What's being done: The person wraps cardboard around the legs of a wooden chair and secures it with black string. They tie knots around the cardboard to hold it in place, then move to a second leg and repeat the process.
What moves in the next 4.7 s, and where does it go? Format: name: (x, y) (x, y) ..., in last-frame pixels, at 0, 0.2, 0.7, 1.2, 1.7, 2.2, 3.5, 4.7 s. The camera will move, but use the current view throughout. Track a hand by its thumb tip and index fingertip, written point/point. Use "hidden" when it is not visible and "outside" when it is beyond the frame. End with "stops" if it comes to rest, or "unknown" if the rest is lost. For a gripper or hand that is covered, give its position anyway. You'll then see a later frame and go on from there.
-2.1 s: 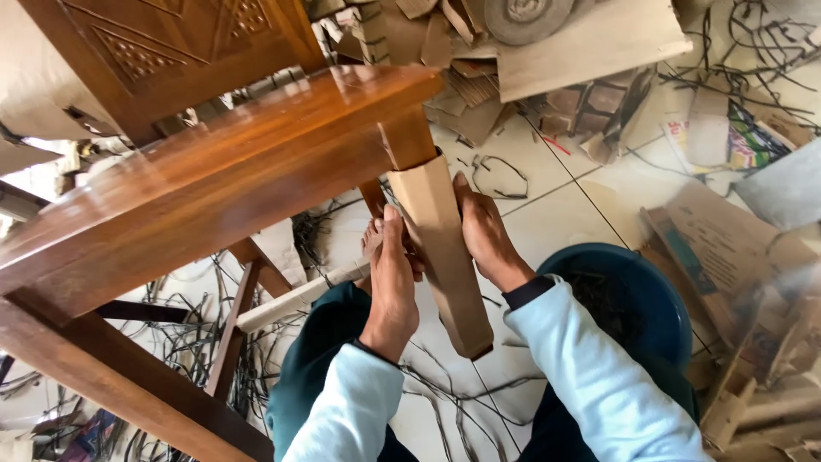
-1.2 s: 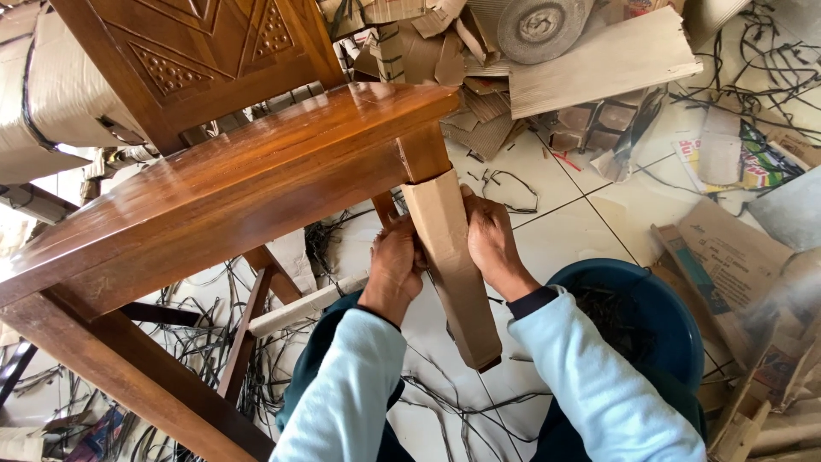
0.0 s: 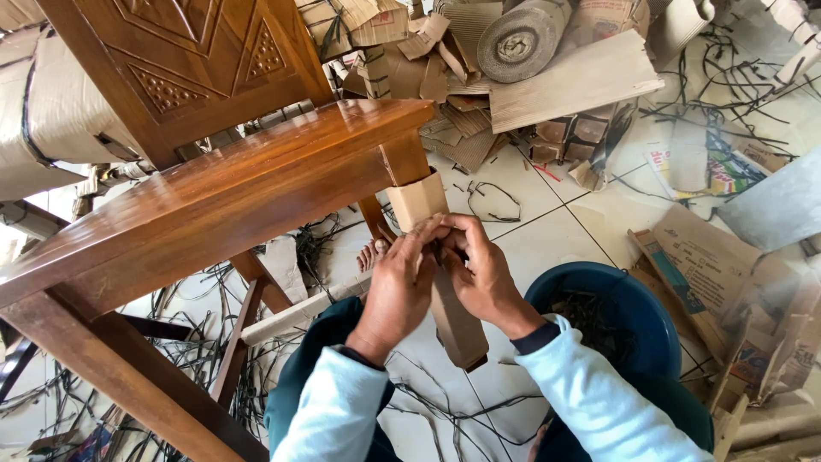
black string: (436, 245) (438, 240) (437, 243) (436, 265) (441, 234) (448, 228) (428, 224) (430, 227)
left hand: (429, 252)/(438, 212) (430, 238)/(448, 220) (441, 242)/(449, 245) (443, 241)/(451, 227) (441, 228)/(450, 235) (435, 220)/(443, 229) (431, 213)/(428, 191) (419, 237)/(419, 237)
right hand: (444, 251)/(436, 218) (442, 257)/(440, 213) (442, 260)/(437, 222) (504, 220)/(496, 198) (453, 223)/(446, 226) (444, 235)/(447, 216) (446, 231)/(434, 234) (451, 217)/(456, 221)

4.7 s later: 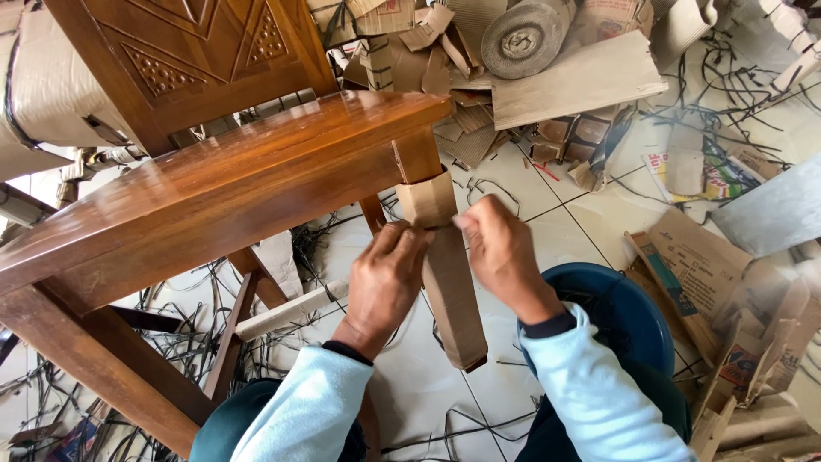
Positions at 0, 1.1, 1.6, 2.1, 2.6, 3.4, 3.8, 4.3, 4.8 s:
left hand: (428, 237)/(427, 237) (392, 206)/(405, 225) (438, 218)/(438, 223) (443, 232)/(449, 226) (438, 229)/(442, 228) (428, 218)/(435, 218) (423, 216)/(430, 214) (419, 219)/(424, 206) (424, 240)/(417, 205)
right hand: (460, 217)/(465, 222) (468, 184)/(461, 219) (470, 214)/(467, 238) (458, 216)/(443, 202) (455, 220)/(451, 194) (442, 222)/(447, 219) (446, 223)/(440, 218) (444, 225)/(434, 224) (439, 229)/(435, 229)

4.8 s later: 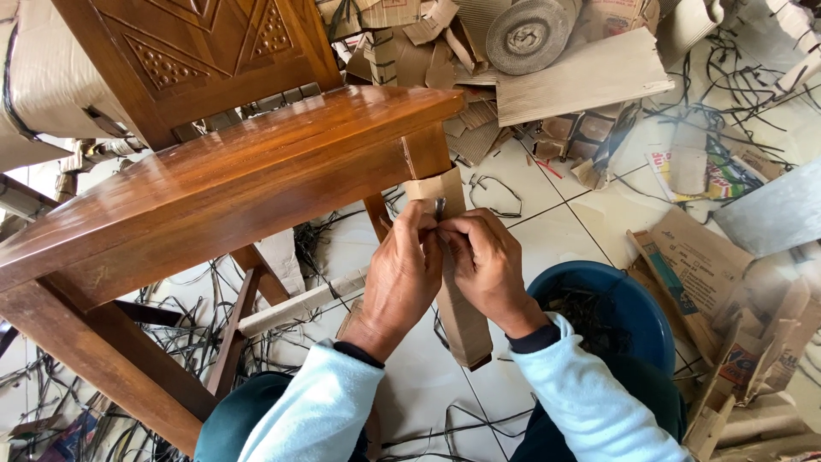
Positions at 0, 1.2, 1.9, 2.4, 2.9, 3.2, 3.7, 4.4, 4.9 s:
black string: (439, 213) (434, 222) (437, 229) (444, 229) (448, 228) (451, 227) (451, 220) (446, 223) (436, 220)
left hand: (431, 237)/(426, 201) (434, 234)/(439, 237) (423, 234)/(428, 235) (428, 240)/(432, 237) (437, 243)/(441, 222) (440, 233)/(444, 217) (443, 213)/(448, 211) (437, 234)/(444, 214) (421, 212)/(425, 228)
right hand: (448, 226)/(443, 227) (448, 224)/(444, 228) (458, 223)/(464, 224) (469, 218)/(469, 224) (455, 226)/(455, 221) (459, 226)/(462, 227) (464, 217)/(461, 213) (465, 213)/(447, 217) (455, 214)/(444, 207)

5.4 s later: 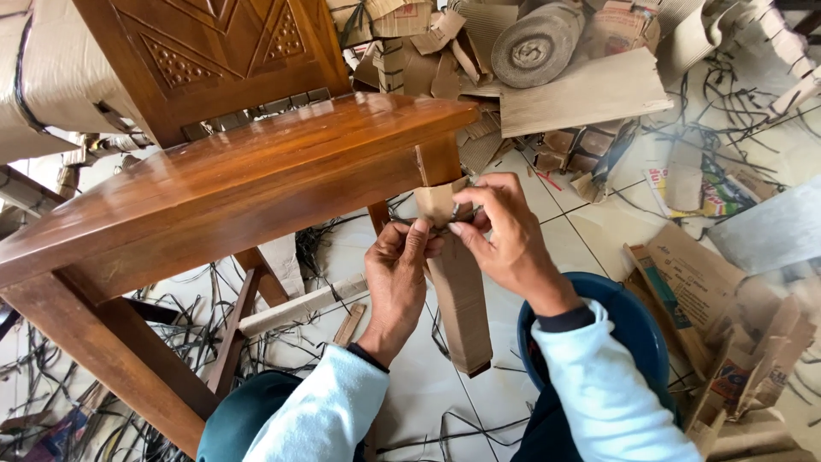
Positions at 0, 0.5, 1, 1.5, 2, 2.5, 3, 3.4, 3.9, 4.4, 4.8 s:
left hand: (422, 221)/(430, 236) (419, 222)/(430, 239) (420, 220)/(430, 239) (420, 222)/(431, 241) (420, 220)/(430, 239) (406, 210)/(414, 226) (414, 215)/(416, 236) (401, 206)/(415, 229) (411, 207)/(428, 236) (436, 235)/(434, 241) (421, 213)/(433, 238)
right hand: (459, 219)/(460, 196) (475, 229)/(478, 225) (479, 246)/(474, 242) (458, 249)/(462, 230) (469, 230)/(471, 245) (461, 224)/(463, 239) (433, 243)/(437, 275) (458, 213)/(454, 246) (449, 209)/(459, 243) (474, 207)/(467, 239) (485, 204)/(480, 228)

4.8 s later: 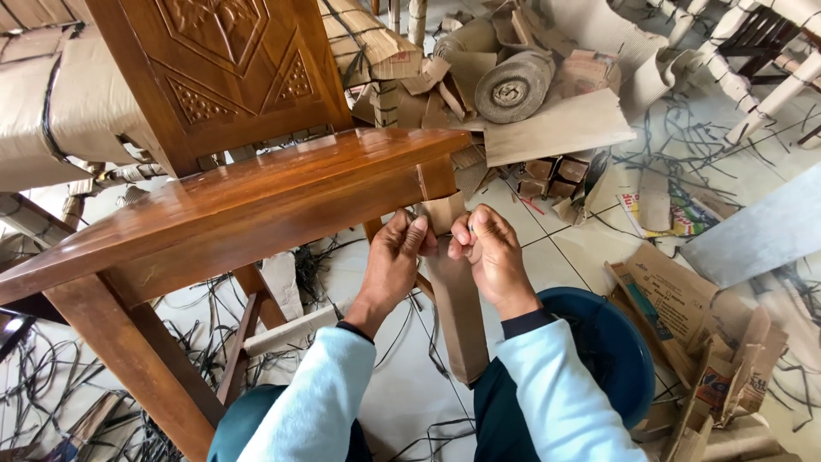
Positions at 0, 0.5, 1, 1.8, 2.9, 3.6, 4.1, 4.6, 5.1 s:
left hand: (425, 218)/(435, 241) (445, 249)/(453, 242) (442, 235)/(449, 231) (414, 223)/(422, 238) (422, 218)/(430, 239) (431, 222)/(439, 236) (435, 232)/(447, 229) (439, 232)/(443, 243) (434, 229)/(439, 246)
right hand: (480, 210)/(476, 233) (502, 210)/(491, 231) (460, 235)/(465, 205) (460, 236)/(450, 257) (479, 215)/(470, 236) (484, 220)/(476, 239) (489, 215)/(480, 235) (463, 230)/(454, 263) (493, 204)/(487, 226)

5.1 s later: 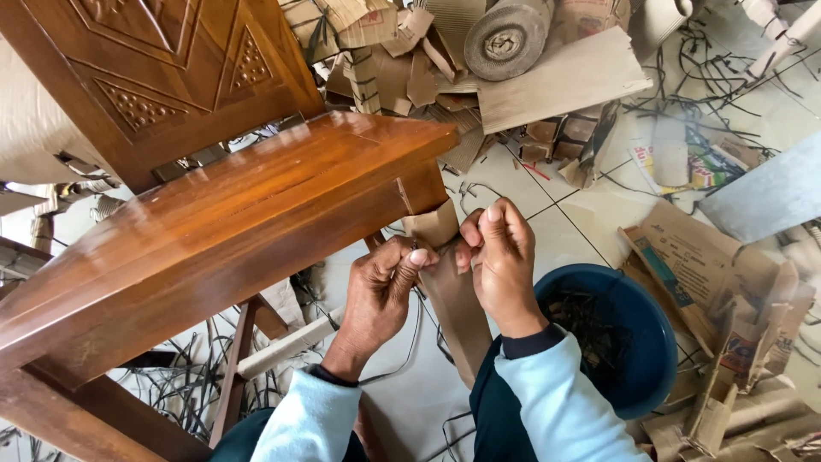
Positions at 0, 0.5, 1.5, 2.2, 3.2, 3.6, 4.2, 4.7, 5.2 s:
black string: (446, 244) (449, 244) (453, 251) (451, 246) (452, 245) (446, 246) (434, 244) (437, 230) (437, 236)
left hand: (422, 251)/(430, 268) (430, 249)/(432, 266) (445, 238)/(447, 241) (454, 261)/(462, 259) (435, 255)/(433, 254) (439, 247)/(439, 244) (432, 252)/(423, 225) (434, 265)/(431, 234) (434, 260)/(430, 235)
right hand: (491, 206)/(486, 233) (487, 237)/(477, 266) (485, 240)/(473, 260) (451, 234)/(443, 236) (467, 247)/(462, 250) (450, 256)/(440, 227) (447, 252)/(444, 250) (456, 246)/(447, 242) (452, 251)/(440, 247)

